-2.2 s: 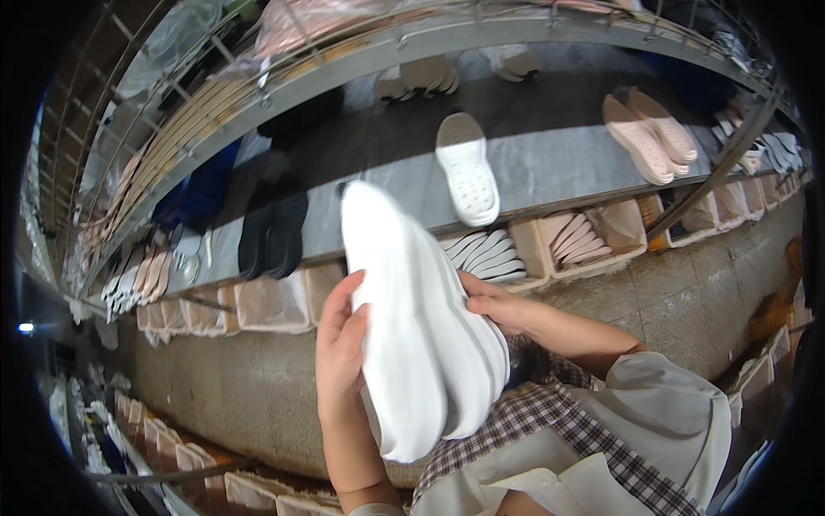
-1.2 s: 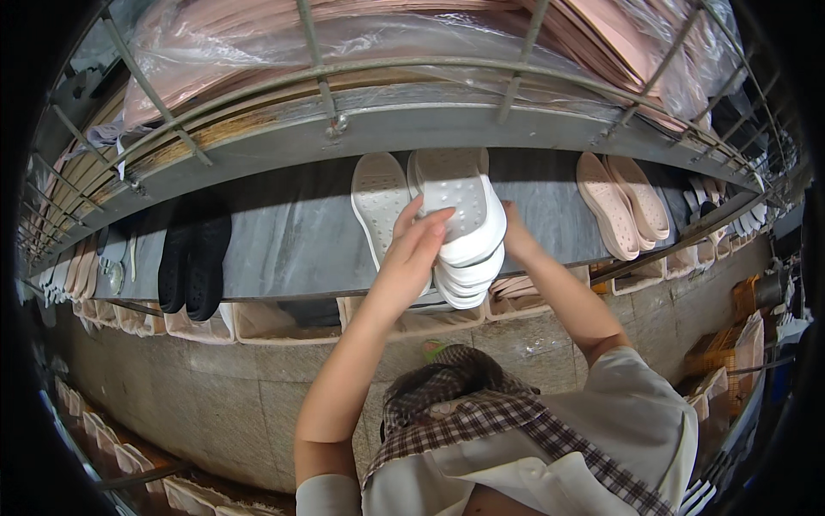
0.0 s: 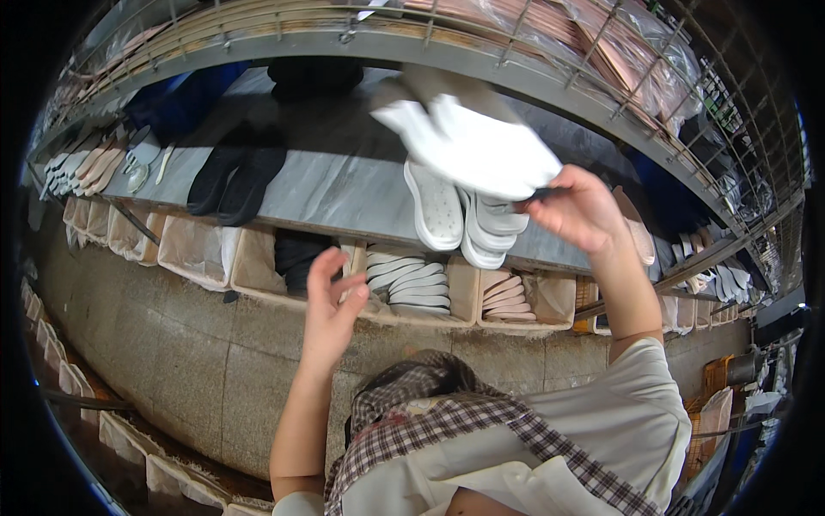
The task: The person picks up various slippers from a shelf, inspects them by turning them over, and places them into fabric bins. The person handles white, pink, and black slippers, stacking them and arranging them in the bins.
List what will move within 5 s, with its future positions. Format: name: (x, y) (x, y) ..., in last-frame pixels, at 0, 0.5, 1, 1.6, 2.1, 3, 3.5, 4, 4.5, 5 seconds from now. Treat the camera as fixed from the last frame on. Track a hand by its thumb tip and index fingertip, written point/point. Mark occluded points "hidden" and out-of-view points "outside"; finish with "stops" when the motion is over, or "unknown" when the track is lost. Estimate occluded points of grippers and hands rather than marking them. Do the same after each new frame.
pair of white soles with black treads: (470, 139) (287, 351) (277, 371) (246, 368) (227, 370) (261, 345) (255, 372) (257, 394) (268, 380) (236, 379)
left hand: (360, 285)/(334, 250) (266, 343)/(283, 320) (277, 370)/(300, 347) (248, 375)/(258, 345) (225, 388)/(221, 365) (250, 374)/(265, 345) (258, 369)/(270, 344) (246, 376)/(253, 337) (239, 388)/(248, 341) (231, 382)/(236, 341)
right hand: (552, 175)/(519, 163) (313, 341)/(294, 290) (264, 345)/(241, 319) (285, 394)/(286, 360) (277, 370)/(276, 335) (268, 305)/(245, 275) (262, 356)/(230, 337) (272, 403)/(233, 381) (267, 343)/(256, 326) (289, 437)/(254, 346)

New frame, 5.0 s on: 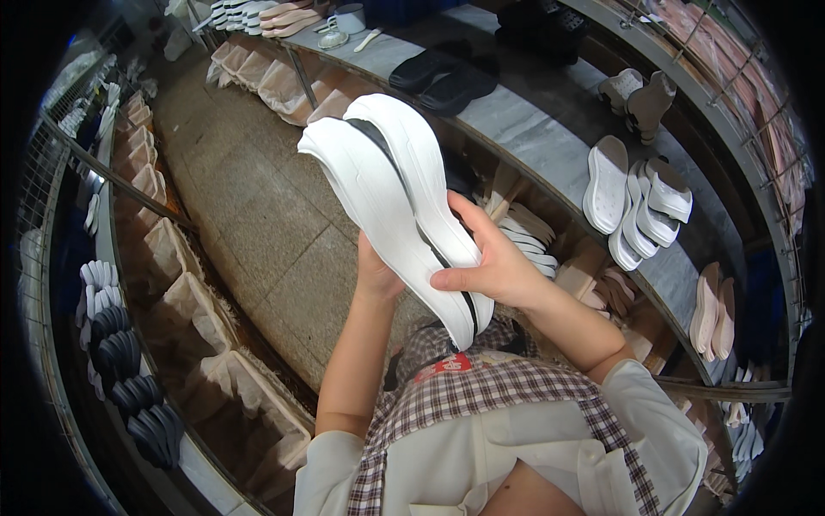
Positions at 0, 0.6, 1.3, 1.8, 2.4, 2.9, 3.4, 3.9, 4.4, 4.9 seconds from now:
stack of white slipper soles: (650, 213) (650, 213) (650, 213) (650, 213) (650, 213) (650, 213) (651, 217) (667, 217) (466, 210) (451, 287)
pair of white soles with black treads: (400, 213) (381, 204) (426, 225) (419, 221) (408, 224) (421, 234) (422, 234) (417, 229) (405, 218) (383, 289)
left hand: (387, 215)/(410, 189) (398, 219)/(413, 190) (397, 226)/(412, 213) (377, 230)/(406, 212) (382, 233)/(406, 209) (412, 223)/(452, 209) (414, 226)/(452, 219) (431, 225)/(458, 219) (396, 214)/(427, 199) (388, 274)/(396, 273)
right hand: (432, 282)/(437, 196) (436, 287)/(446, 190) (483, 222)/(463, 229) (504, 226)/(465, 204) (501, 235)/(462, 210) (669, 254)/(676, 250) (652, 246)/(648, 237) (676, 278)/(674, 266) (511, 273)/(519, 234) (475, 273)/(466, 259)

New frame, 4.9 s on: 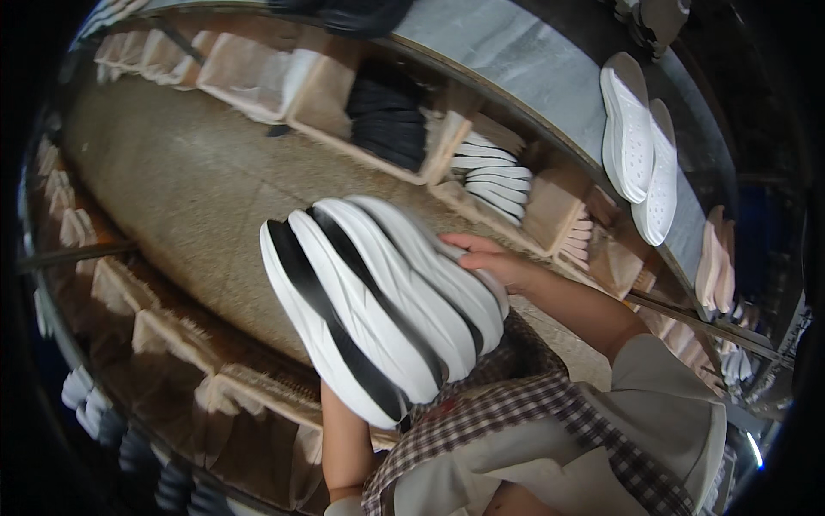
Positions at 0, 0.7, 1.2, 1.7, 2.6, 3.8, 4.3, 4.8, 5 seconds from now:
stack of white slipper soles: (432, 284) (537, 159) (549, 125) (552, 152) (489, 121) hidden hidden hidden hidden
pair of white soles with black treads: (346, 316) (517, 153) (565, 102) (566, 130) (499, 113) hidden hidden hidden hidden
stack of white soles with black treads: hidden hidden hidden hidden hidden (658, 56) (565, 81) (509, 124) (503, 132)
left hand: (345, 287)/(354, 272) (523, 171)/(510, 152) (557, 162)/(536, 147) (532, 166)/(523, 154) (396, 280)/(383, 263) (433, 265)/(407, 232) (575, 233)/(534, 137) (523, 158)/(496, 108) (498, 164)/(471, 118)
right hand: (461, 263)/(441, 235) (549, 154)/(545, 163) (551, 98)/(562, 86) (536, 121)/(554, 122) (486, 237)/(477, 225) (685, 76)/(674, 73) (607, 191)/(578, 177) (577, 174)/(532, 163) (566, 153)/(526, 141)

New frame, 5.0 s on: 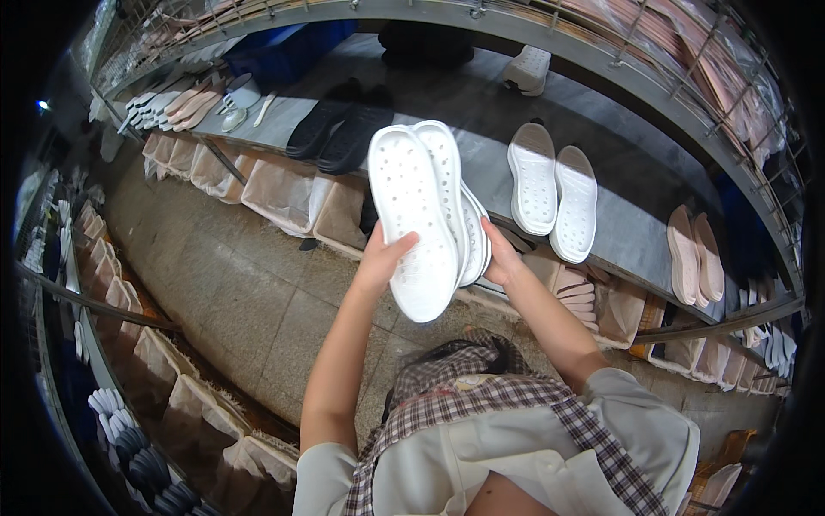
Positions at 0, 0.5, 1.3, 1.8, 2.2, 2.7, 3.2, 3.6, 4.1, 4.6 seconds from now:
stack of white soles with black treads: (432, 217) (364, 241) (369, 321) (366, 324) (372, 309) (377, 307) (377, 306) (375, 310) (369, 311) (325, 313)
left hand: (415, 235)/(404, 212) (336, 279)/(354, 248) (326, 315)/(356, 304) (325, 319)/(353, 310) (333, 307)/(356, 301) (337, 304)/(358, 300) (337, 305)/(358, 299) (337, 307)/(357, 301) (334, 311)/(359, 305) (296, 339)/(321, 307)
right hand: (481, 218)/(457, 220) (425, 274)/(437, 228) (389, 290)/(384, 304) (387, 287)/(380, 309) (404, 278)/(385, 305) (407, 278)/(389, 303) (404, 278)/(389, 300) (404, 278)/(389, 301) (397, 284)/(386, 301) (372, 332)/(382, 271)

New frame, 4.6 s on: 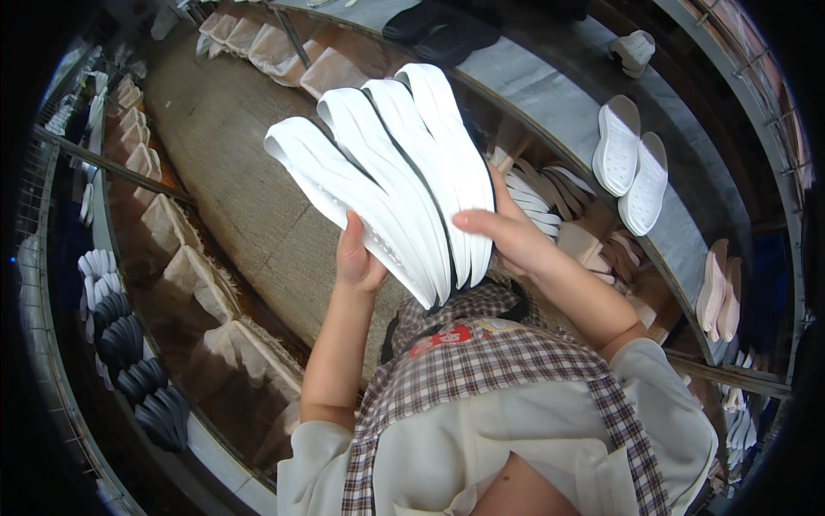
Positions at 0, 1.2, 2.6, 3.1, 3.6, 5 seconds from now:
stack of white soles with black treads: (393, 187) (368, 152) (417, 155) (425, 156) (506, 146) (574, 188)
single white slipper sole: hidden hidden (378, 194) (384, 189) (444, 136) (526, 81)
left hand: (347, 209)/(382, 186) (351, 221)/(351, 179) (389, 234)/(383, 188) (395, 227)/(392, 185) (437, 171)/(428, 130) (536, 67)/(523, 54)
right hand: (456, 213)/(467, 164) (455, 210)/(462, 152) (469, 209)/(465, 146) (472, 212)/(472, 149) (496, 209)/(520, 165) (587, 227)/(593, 196)

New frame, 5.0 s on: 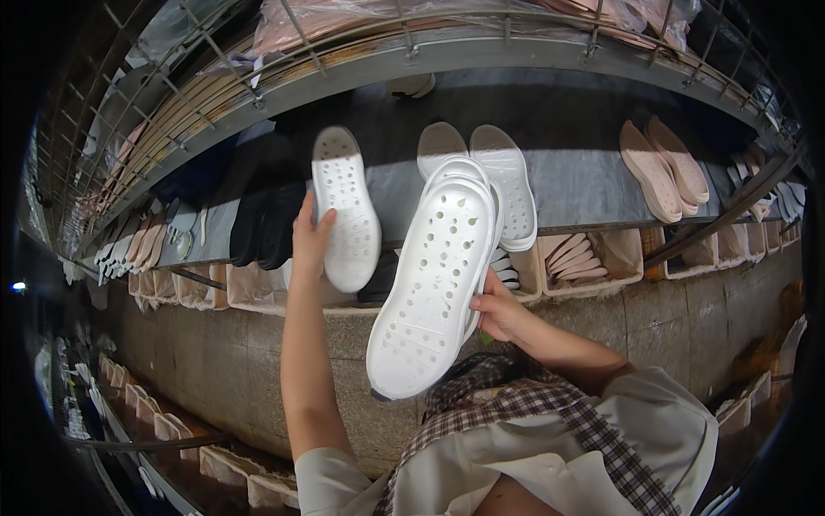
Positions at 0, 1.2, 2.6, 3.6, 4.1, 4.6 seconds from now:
stack of white soles with black treads: (434, 277) (320, 334) (315, 405) (307, 406) (294, 424) (292, 431)
left hand: (330, 208)/(318, 201) (299, 376)/(276, 347) (282, 436)/(272, 410) (269, 437)/(272, 395) (305, 409)/(323, 370) (299, 413)/(313, 373)
right hand: (466, 302)/(462, 258) (370, 385)/(355, 308) (373, 318)/(338, 338) (387, 336)/(351, 351) (345, 444)/(316, 419) (341, 450)/(307, 413)

